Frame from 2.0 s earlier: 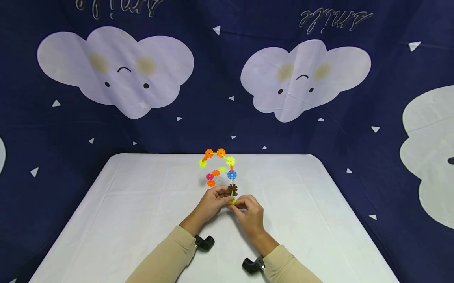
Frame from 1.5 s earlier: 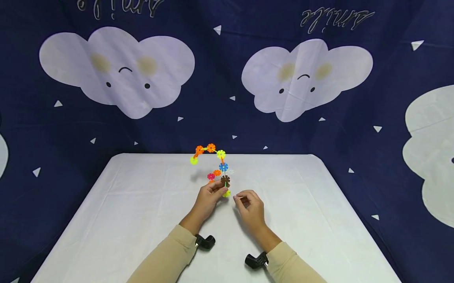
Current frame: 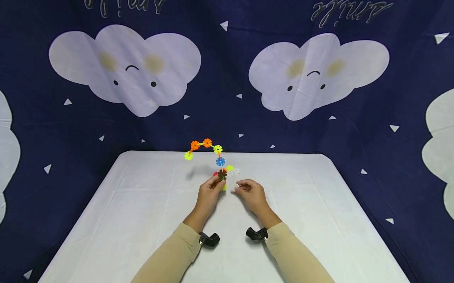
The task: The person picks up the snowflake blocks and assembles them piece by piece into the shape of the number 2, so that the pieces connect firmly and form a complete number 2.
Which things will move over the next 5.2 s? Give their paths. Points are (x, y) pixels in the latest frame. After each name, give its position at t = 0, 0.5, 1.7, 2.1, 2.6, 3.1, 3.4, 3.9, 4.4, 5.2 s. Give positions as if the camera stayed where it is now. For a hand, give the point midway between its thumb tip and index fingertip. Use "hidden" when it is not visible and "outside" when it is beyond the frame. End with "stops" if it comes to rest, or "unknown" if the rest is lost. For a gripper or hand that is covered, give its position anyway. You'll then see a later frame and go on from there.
multicolored snowflake block chain: (221, 161) (224, 165) (231, 168) (232, 169) (231, 170) (232, 169) (233, 169) (234, 174) (233, 175) (239, 171)
left hand: (226, 178) (230, 182) (231, 185) (231, 186) (232, 186) (233, 190) (234, 194) (233, 198) (233, 199) (236, 192)
right hand: (236, 187) (239, 185) (238, 186) (237, 189) (236, 190) (238, 189) (239, 190) stops

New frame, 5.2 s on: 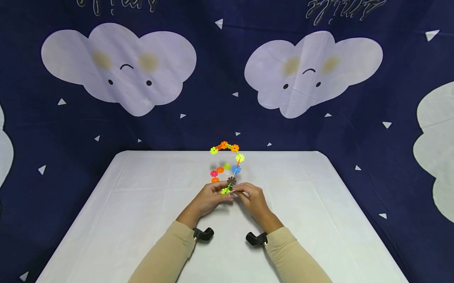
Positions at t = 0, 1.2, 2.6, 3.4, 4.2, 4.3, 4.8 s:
multicolored snowflake block chain: (236, 170) (223, 163) (226, 165) (229, 167) stops
white snowflake block: (233, 191) (223, 183) (225, 186) (227, 186) (227, 187) (227, 187) hidden
left hand: (232, 191) (224, 181) (226, 183) (228, 185) stops
right hand: (235, 192) (236, 176) (238, 188) (236, 185) stops

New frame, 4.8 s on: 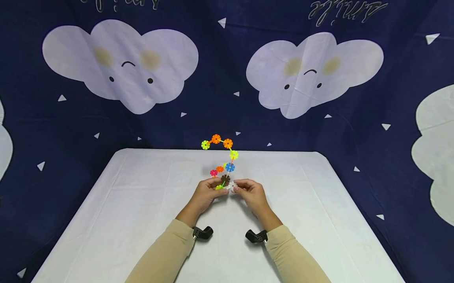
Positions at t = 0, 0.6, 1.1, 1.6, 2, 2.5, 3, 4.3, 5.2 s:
multicolored snowflake block chain: (230, 167) (231, 168) (229, 164) (220, 161) (221, 161) (222, 161) (225, 163) (230, 168) (234, 171)
white snowflake block: (232, 186) (231, 189) (229, 182) (224, 177) (222, 177) (224, 179) (226, 180) (229, 183) (230, 185)
white snowflake block: (234, 167) (234, 167) (234, 167) (234, 167) (230, 169) (236, 176) (235, 180) (236, 183) (236, 184)
left hand: (228, 186) (228, 187) (225, 182) (220, 178) (220, 178) (221, 178) (223, 179) (225, 184) (225, 185)
right hand: (234, 186) (233, 187) (234, 183) (232, 175) (228, 172) (235, 177) (236, 181) (235, 185) (235, 186)

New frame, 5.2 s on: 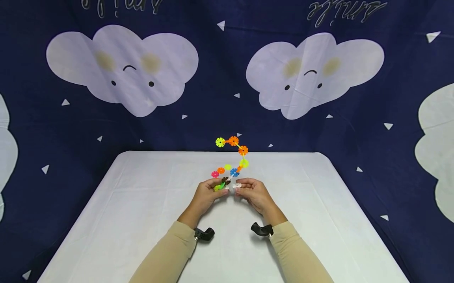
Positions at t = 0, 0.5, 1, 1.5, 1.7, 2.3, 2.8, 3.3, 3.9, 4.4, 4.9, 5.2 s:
multicolored snowflake block chain: (235, 172) (226, 165) (222, 163) (224, 164) (223, 164) (226, 166) (228, 167) (229, 169) (231, 172) (227, 166) (219, 162) (219, 162)
white snowflake block: (231, 186) (227, 180) (224, 178) (224, 179) (224, 179) (226, 181) (227, 182) (228, 183) (228, 185) (226, 180) (220, 178) (218, 178)
white snowflake block: (237, 186) (231, 178) (229, 175) (229, 177) (229, 177) (230, 179) (232, 181) (232, 183) (232, 184) (230, 179) (224, 175) (223, 174)
yellow snowflake block: (228, 167) (228, 167) (228, 167) (233, 172) (235, 174) (241, 180) (241, 178) (239, 180) (238, 183) (237, 177) (230, 171) (229, 171)
left hand: (226, 186) (222, 180) (219, 179) (220, 179) (220, 179) (221, 181) (223, 182) (223, 184) (223, 185) (221, 181) (216, 177) (215, 177)
right hand: (236, 187) (235, 183) (230, 172) (229, 173) (231, 177) (240, 180) (242, 176) (240, 179) (238, 182) (244, 172) (229, 176) (221, 172)

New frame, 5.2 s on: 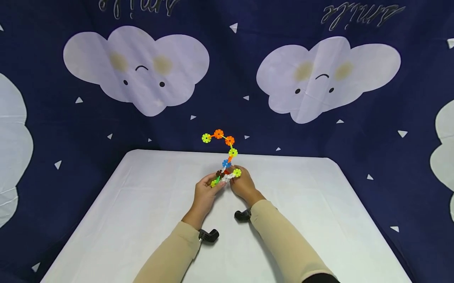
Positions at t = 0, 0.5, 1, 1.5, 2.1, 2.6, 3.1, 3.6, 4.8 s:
multicolored snowflake block chain: (226, 164) (227, 164) (227, 163) (233, 166) (235, 169) (236, 170) (237, 171) stops
white snowflake block: (226, 179) (227, 178) (226, 178) (231, 180) (233, 182) (234, 183) (234, 183) stops
white snowflake block: (231, 176) (232, 176) (231, 176) (236, 180) (237, 181) (238, 183) (238, 183) stops
yellow snowflake block: (237, 173) (238, 173) (238, 173) (242, 177) (243, 180) (244, 181) stops
orange snowflake block: (228, 171) (236, 176) (246, 182) (255, 179) (252, 180) stops
left hand: (223, 178) (223, 179) (224, 179) (227, 181) (228, 182) (229, 183) stops
right hand: (228, 173) (229, 176) (245, 182) (258, 177) (253, 178) stops

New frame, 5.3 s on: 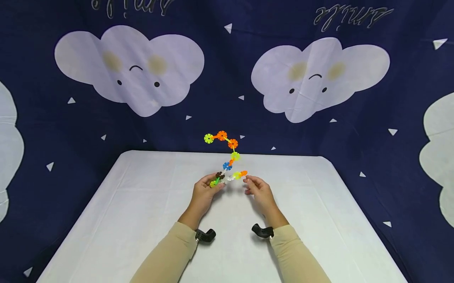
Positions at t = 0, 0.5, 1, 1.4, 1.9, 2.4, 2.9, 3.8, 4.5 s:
multicolored snowflake block chain: (227, 166) (217, 161) (216, 160) (215, 159) (224, 164) (229, 168) (230, 168) stops
white snowflake block: (227, 178) (219, 174) (218, 174) (216, 174) (222, 178) (226, 180) (227, 181) stops
white snowflake block: (231, 178) (223, 171) (222, 171) (221, 171) (227, 176) (231, 180) (231, 182) stops
yellow snowflake block: (238, 175) (229, 168) (227, 168) (226, 167) (233, 173) (237, 178) stops
orange snowflake block: (243, 173) (235, 164) (234, 164) (232, 164) (238, 172) (243, 177) stops
orange snowflake block: hidden hidden (228, 190) (238, 186) (249, 177) stops
left hand: (222, 180) (214, 175) (214, 175) (213, 175) (219, 179) (221, 182) stops
right hand: (246, 179) (216, 189) (226, 191) (237, 185) (251, 177) stops

